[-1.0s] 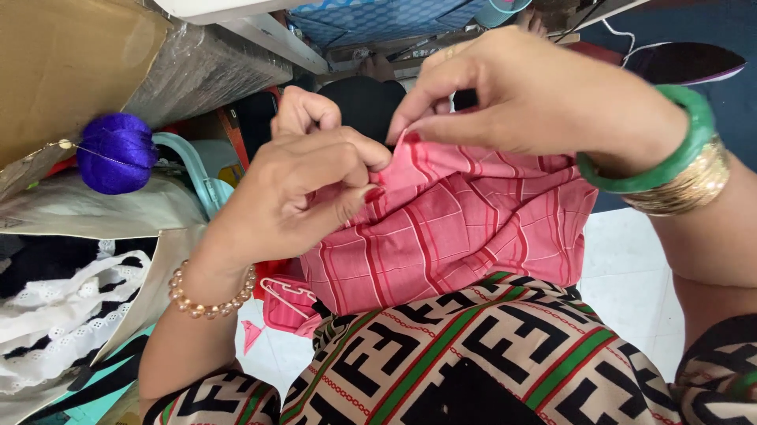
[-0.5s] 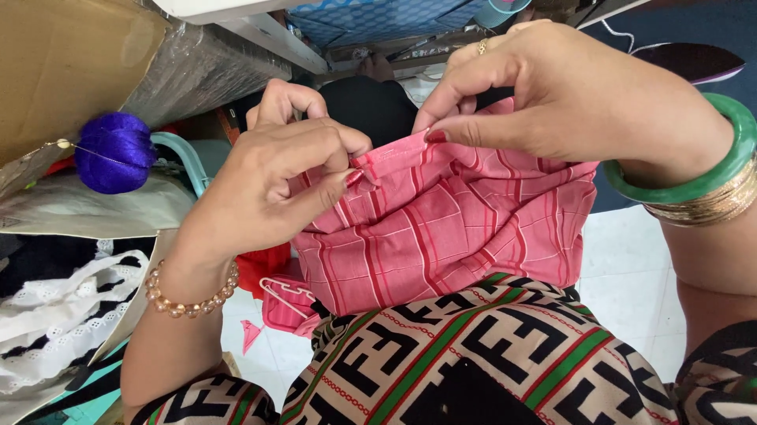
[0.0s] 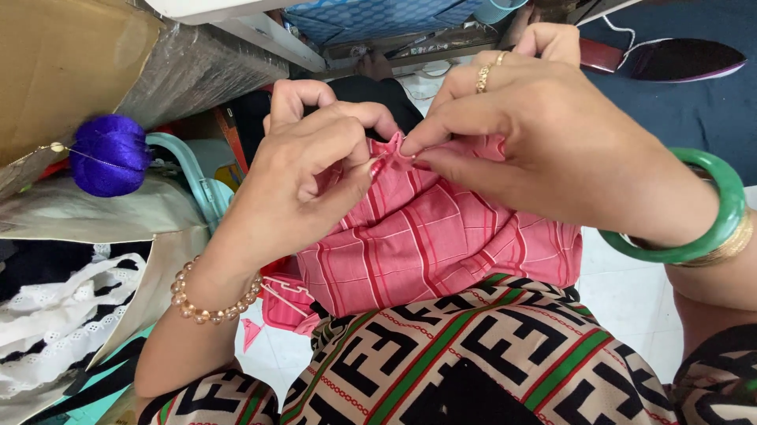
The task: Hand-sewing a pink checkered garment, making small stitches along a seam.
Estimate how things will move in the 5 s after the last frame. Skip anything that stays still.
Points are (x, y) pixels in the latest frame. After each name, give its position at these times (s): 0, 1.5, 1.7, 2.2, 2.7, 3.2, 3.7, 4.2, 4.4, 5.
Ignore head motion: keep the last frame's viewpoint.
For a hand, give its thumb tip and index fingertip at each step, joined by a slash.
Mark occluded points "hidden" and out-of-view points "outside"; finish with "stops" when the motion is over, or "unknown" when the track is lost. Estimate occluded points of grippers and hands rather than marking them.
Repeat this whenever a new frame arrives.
pink checkered garment: (435, 230) (444, 227) (442, 228) (442, 225) (441, 226) (439, 227) (441, 229) (426, 236) (409, 240) (394, 267)
left hand: (358, 158)/(342, 179) (344, 165)/(322, 189) (342, 163)/(326, 182) (354, 161)/(338, 179) (359, 166)/(330, 183) (351, 172)/(331, 187) (368, 164)/(341, 189) (382, 156)/(363, 173) (387, 158)/(365, 172) (253, 190)/(340, 124)
right hand: (411, 159)/(402, 163) (423, 140)/(425, 140) (410, 147)/(419, 145) (422, 137)/(428, 139) (428, 139)/(419, 146) (427, 140)/(427, 147) (424, 145)/(415, 142) (409, 139)/(398, 135) (436, 108)/(426, 114) (697, 67)/(699, 71)

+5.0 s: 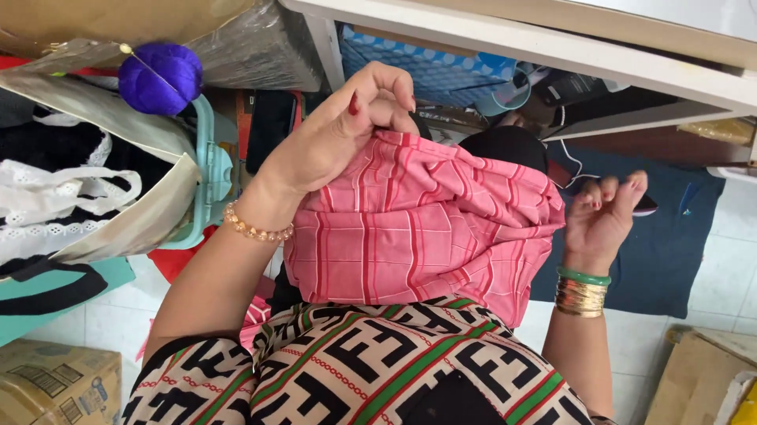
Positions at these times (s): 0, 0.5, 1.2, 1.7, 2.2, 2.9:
pink checkered garment: (420, 224) (422, 226) (425, 218) (432, 236) (435, 256) (455, 249)
thin sewing needle: hidden hidden hidden (385, 126) (378, 143) (405, 161)
left hand: (356, 114)/(406, 110) (365, 118)/(406, 114) (369, 91)/(397, 89) (358, 152)/(362, 145) (355, 160)/(354, 163) (366, 178)/(378, 178)
right hand: (629, 183)/(629, 187) (594, 223)/(598, 228) (620, 219)/(621, 218) (380, 147)/(374, 133) (374, 160)/(375, 161) (406, 179)/(407, 178)

